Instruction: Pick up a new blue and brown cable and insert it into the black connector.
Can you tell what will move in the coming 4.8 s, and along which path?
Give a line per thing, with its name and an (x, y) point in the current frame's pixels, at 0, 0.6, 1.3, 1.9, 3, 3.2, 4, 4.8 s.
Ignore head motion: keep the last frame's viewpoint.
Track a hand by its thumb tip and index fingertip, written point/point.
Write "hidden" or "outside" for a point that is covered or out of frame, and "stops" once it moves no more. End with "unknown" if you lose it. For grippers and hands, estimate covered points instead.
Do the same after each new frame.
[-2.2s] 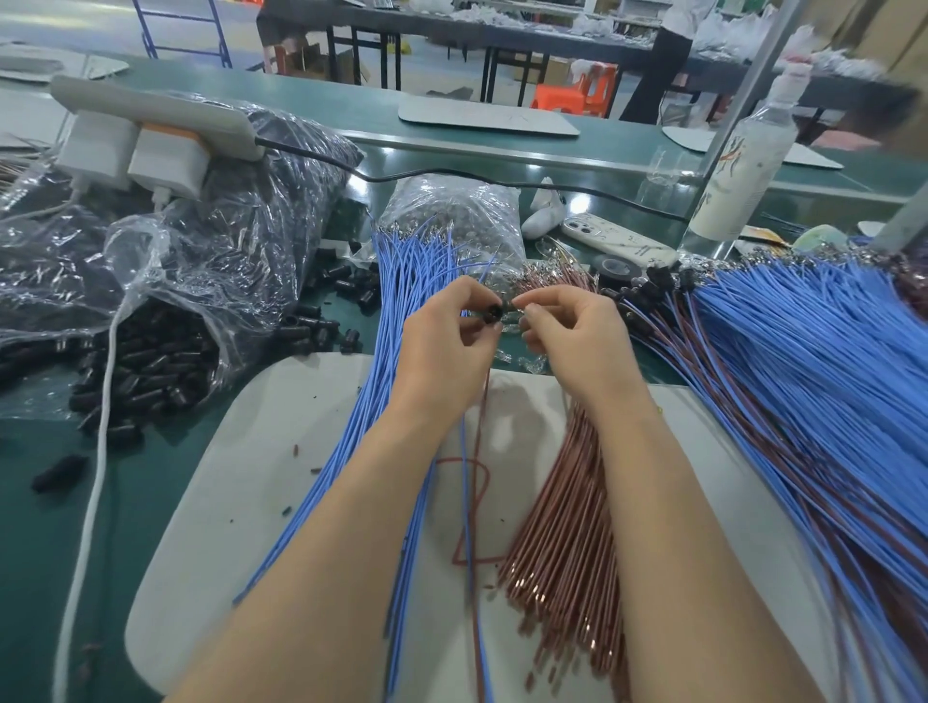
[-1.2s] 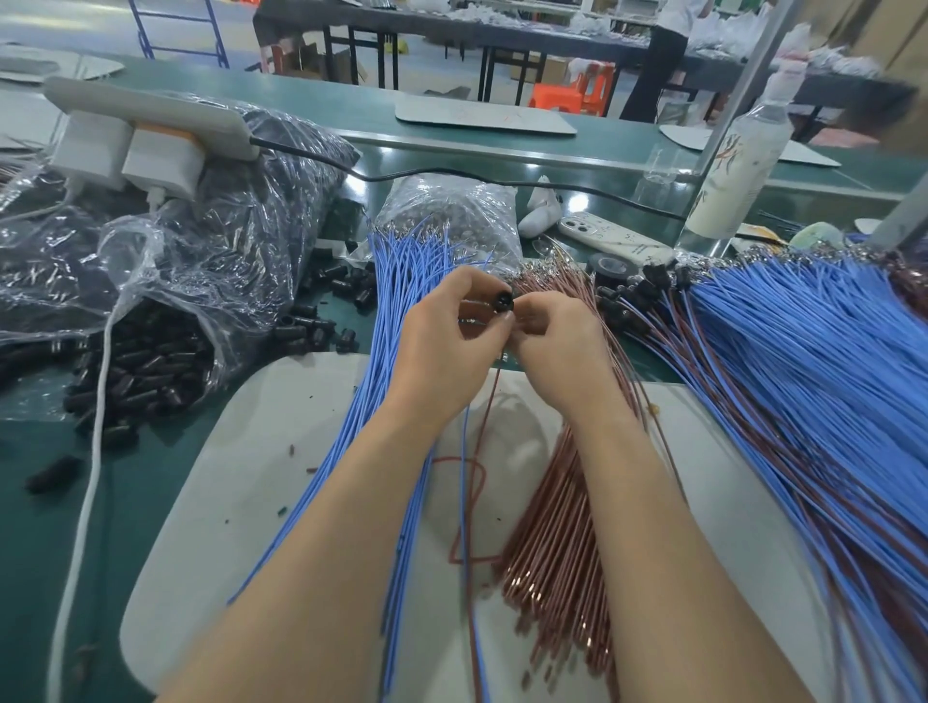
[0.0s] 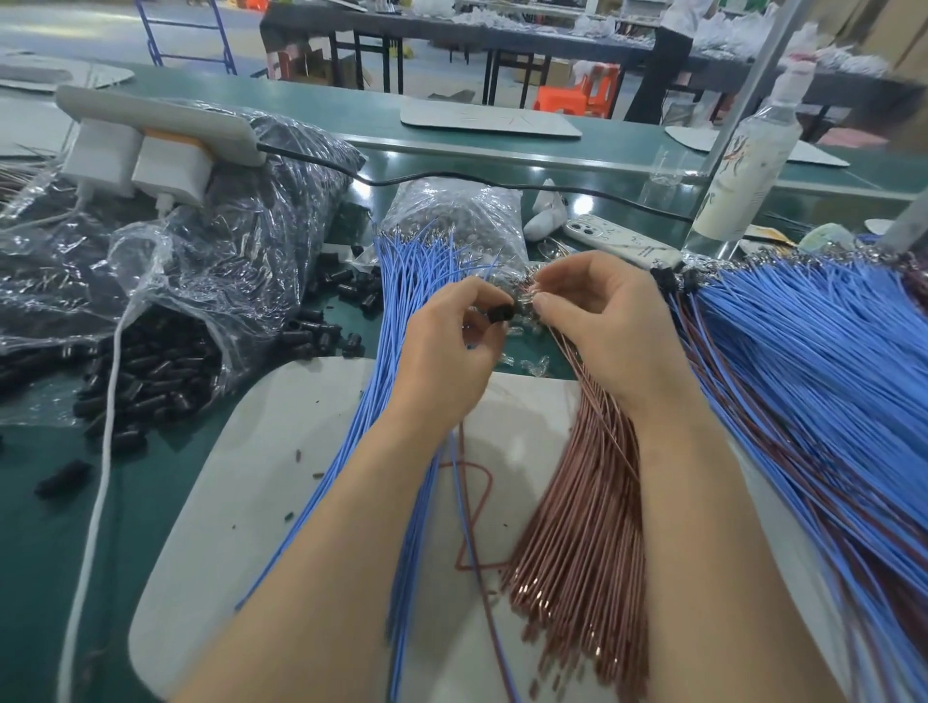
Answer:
black connector with blue and brown cables: (500, 313) (506, 319) (512, 338) (510, 356) (441, 286) (459, 294) (481, 310) (496, 315)
small clear plastic insert: (531, 291) (520, 308) (525, 333) (520, 349) hidden hidden hidden hidden
left hand: (498, 324)/(513, 309) (502, 327)/(520, 306) (520, 343)/(529, 331) (514, 358)/(522, 348) (450, 287)/(447, 282) (464, 300)/(463, 291) (484, 319)/(489, 305) (494, 322)/(508, 309)
right hand: (535, 297)/(533, 278) (523, 303)/(513, 299) (525, 323)/(524, 323) (522, 340)/(520, 343) (479, 318)/(501, 308) (496, 327)/(495, 315) (512, 291)/(510, 277) (517, 307)/(506, 302)

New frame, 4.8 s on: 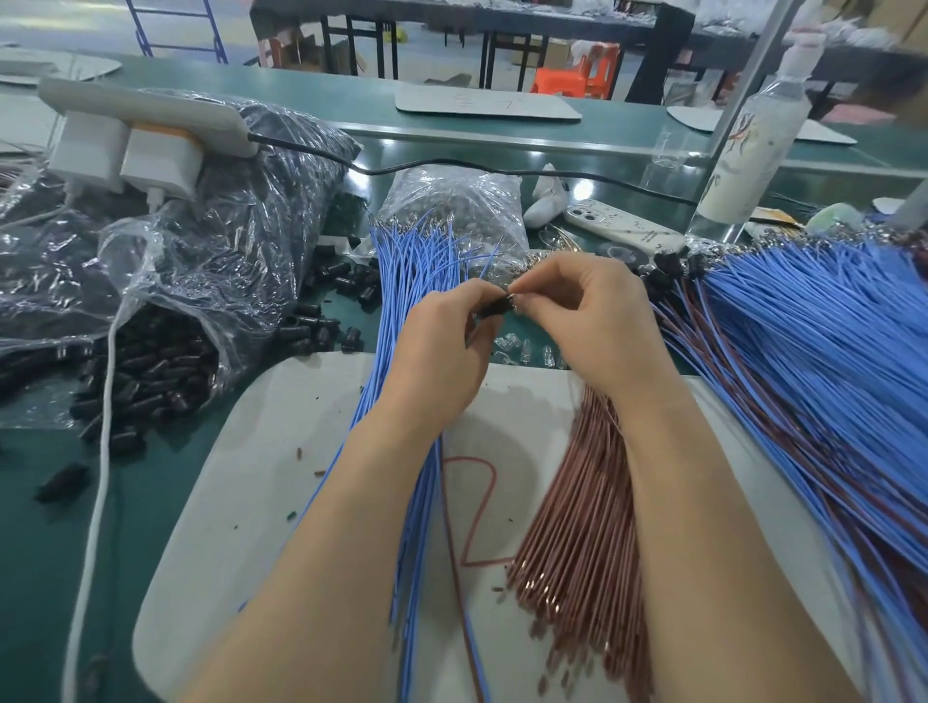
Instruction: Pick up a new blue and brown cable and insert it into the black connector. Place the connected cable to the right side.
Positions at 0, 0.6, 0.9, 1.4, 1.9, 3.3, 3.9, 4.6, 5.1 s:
black connector with blue and brown cables: (497, 306) (509, 326) (506, 313) (489, 251) (753, 120) hidden hidden hidden hidden
black connector: hidden hidden hidden hidden hidden (333, 267) (427, 243) (444, 267) (440, 267)
small clear plastic insert: (513, 299) (518, 321) hidden hidden hidden hidden hidden hidden hidden
left hand: (496, 313)/(509, 299) (509, 332)/(513, 326) (506, 319)/(516, 317) (497, 258)/(500, 252) (719, 30)/(708, 67) (261, 224)/(264, 213) (420, 230)/(428, 234) (454, 263)/(450, 276) (450, 263)/(449, 270)
right hand: (518, 297)/(507, 292) (520, 323)/(516, 315) (516, 300)/(515, 293) (530, 235)/(496, 244) (864, 248)/(855, 255) (354, 287)/(353, 265) (425, 235)/(429, 238) (441, 361)/(449, 337) (465, 355)/(458, 378)

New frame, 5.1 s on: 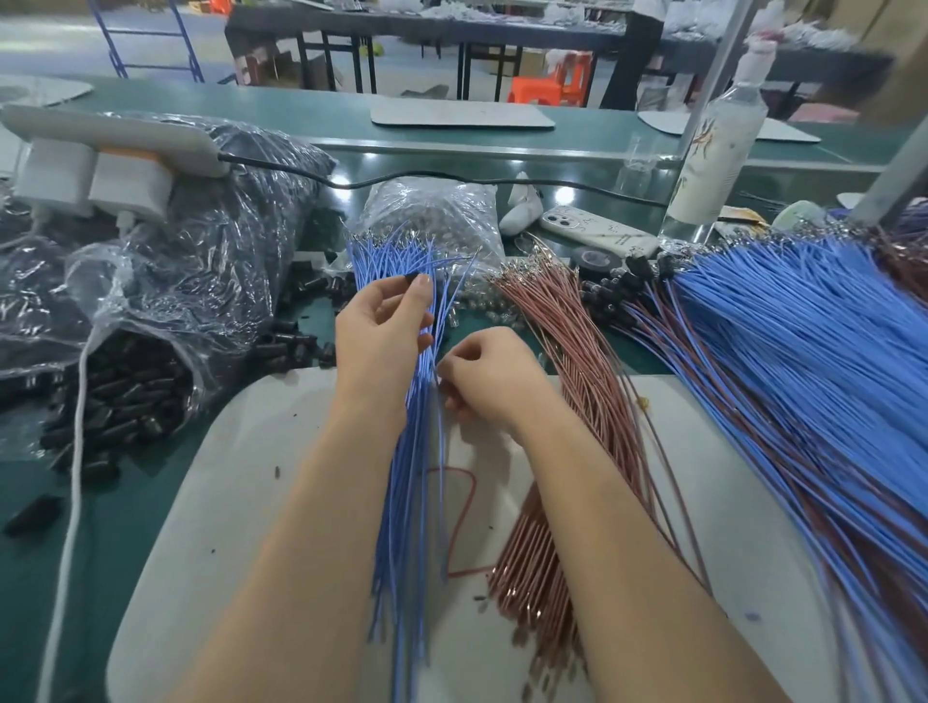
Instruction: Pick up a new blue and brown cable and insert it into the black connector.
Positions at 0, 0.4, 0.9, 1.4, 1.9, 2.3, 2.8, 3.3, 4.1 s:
black connector: (413, 280) (390, 278) (458, 295) (466, 296) (495, 320) (469, 317) (472, 314) (471, 318) (488, 321)
blue cable: (441, 471) (430, 473) (561, 374) (624, 266) (625, 242) (672, 218) (662, 219) (664, 228) (623, 256)
left hand: (423, 275)/(423, 282) (398, 275)/(404, 282) (459, 284)/(470, 291) (469, 294)/(474, 298) (505, 328)/(504, 326) (473, 325)/(483, 309) (472, 319)/(488, 299) (470, 324)/(478, 311) (482, 326)/(492, 311)
right hand: (443, 365)/(437, 389) (407, 388)/(430, 395) (540, 271)/(539, 277) (614, 265)/(605, 264) (541, 278)/(540, 276) (579, 253)/(580, 255) (556, 253)/(552, 262) (569, 253)/(565, 261) (511, 290)/(512, 293)

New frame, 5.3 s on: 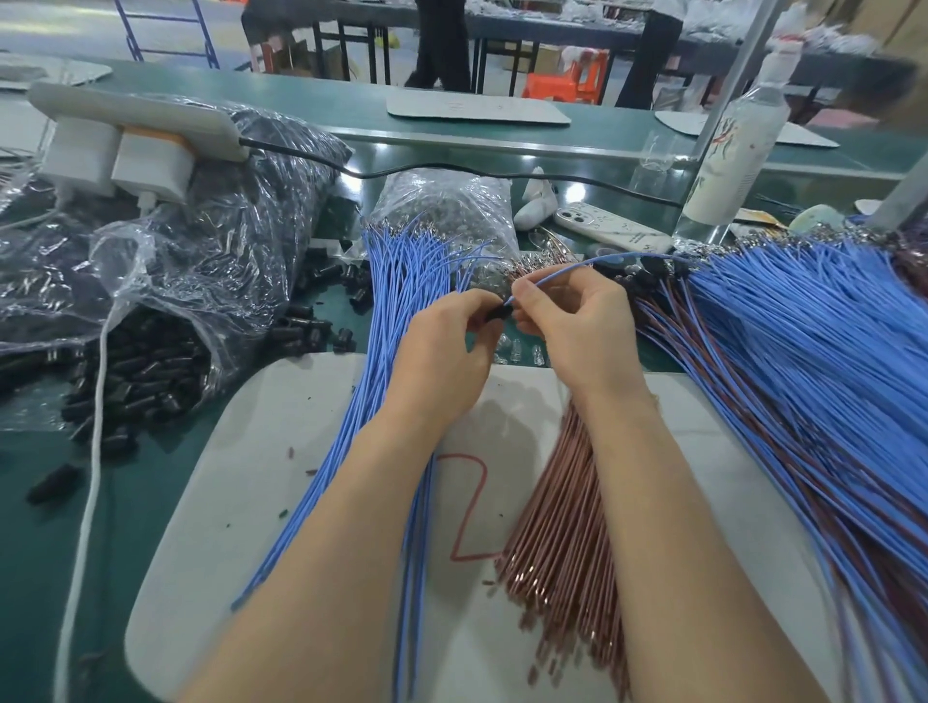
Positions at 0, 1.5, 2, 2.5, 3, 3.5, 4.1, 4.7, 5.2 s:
black connector: (499, 312) (478, 283) (480, 282) (443, 274) (462, 277) (503, 274) (470, 266) (489, 295) (493, 311)
blue cable: (631, 255) (456, 456) (457, 460) (442, 462) (449, 454) (469, 466) (442, 458) (427, 472) hidden
brown cable: hidden hidden hidden hidden (578, 389) (445, 393) (470, 320) (683, 230) (725, 256)
left hand: (495, 316)/(507, 303) (486, 294)/(485, 292) (485, 296)/(485, 293) (444, 283)/(443, 270) (463, 288)/(473, 285) (503, 295)/(516, 285) (468, 267)/(516, 273) (486, 306)/(493, 292) (490, 316)/(497, 301)

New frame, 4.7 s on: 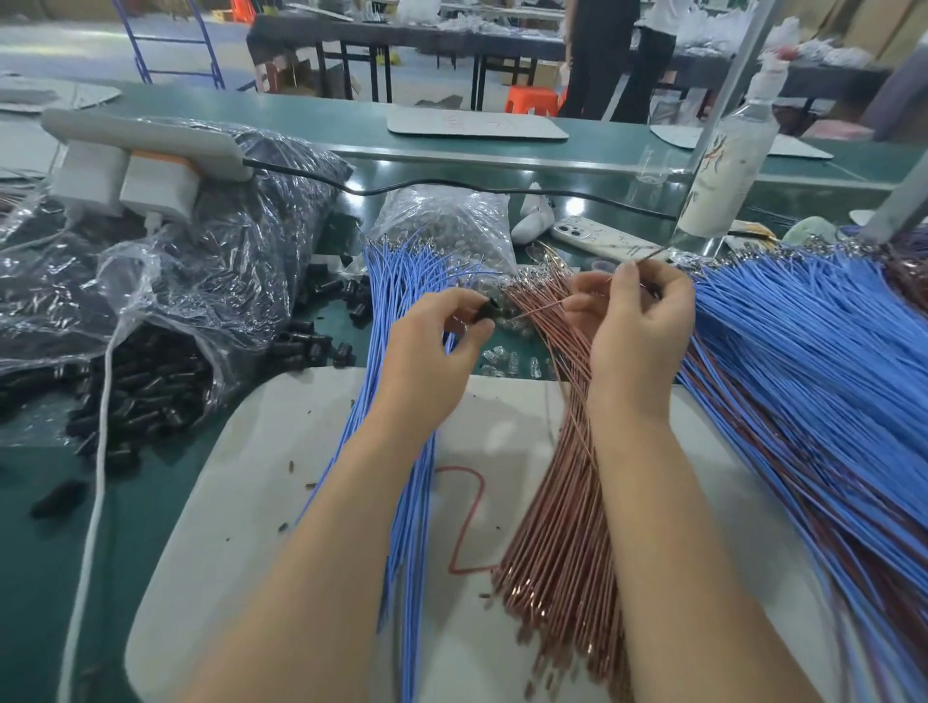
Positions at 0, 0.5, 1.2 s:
black connector: (486, 310) (490, 326) (500, 330)
brown cable: (674, 246) (715, 272) (717, 280)
right hand: (629, 265)/(626, 263) (636, 253)/(634, 254) (610, 256)/(604, 259)

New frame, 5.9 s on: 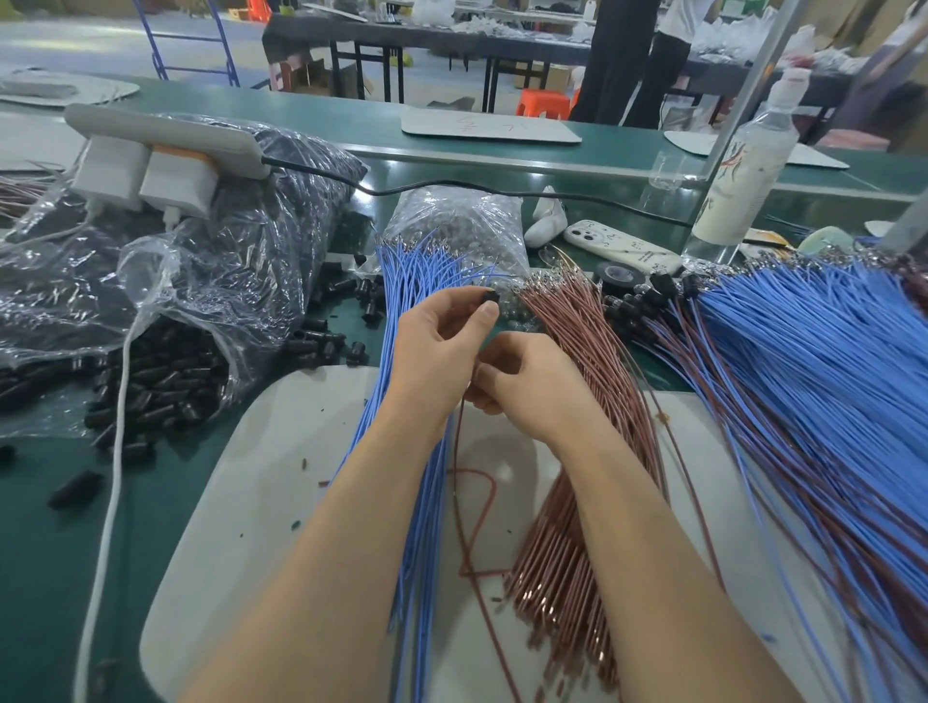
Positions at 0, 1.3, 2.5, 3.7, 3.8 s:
black connector: (490, 297) (472, 314) (511, 318) (487, 319) (491, 318)
left hand: (488, 304)/(501, 306) (472, 325)/(485, 305) (521, 331)/(527, 312) (483, 324)/(493, 342) (484, 323)/(499, 339)
right hand: (473, 369)/(467, 379) (531, 348)/(509, 334) (514, 341)/(500, 338) (530, 310)/(517, 295) (522, 313)/(509, 300)

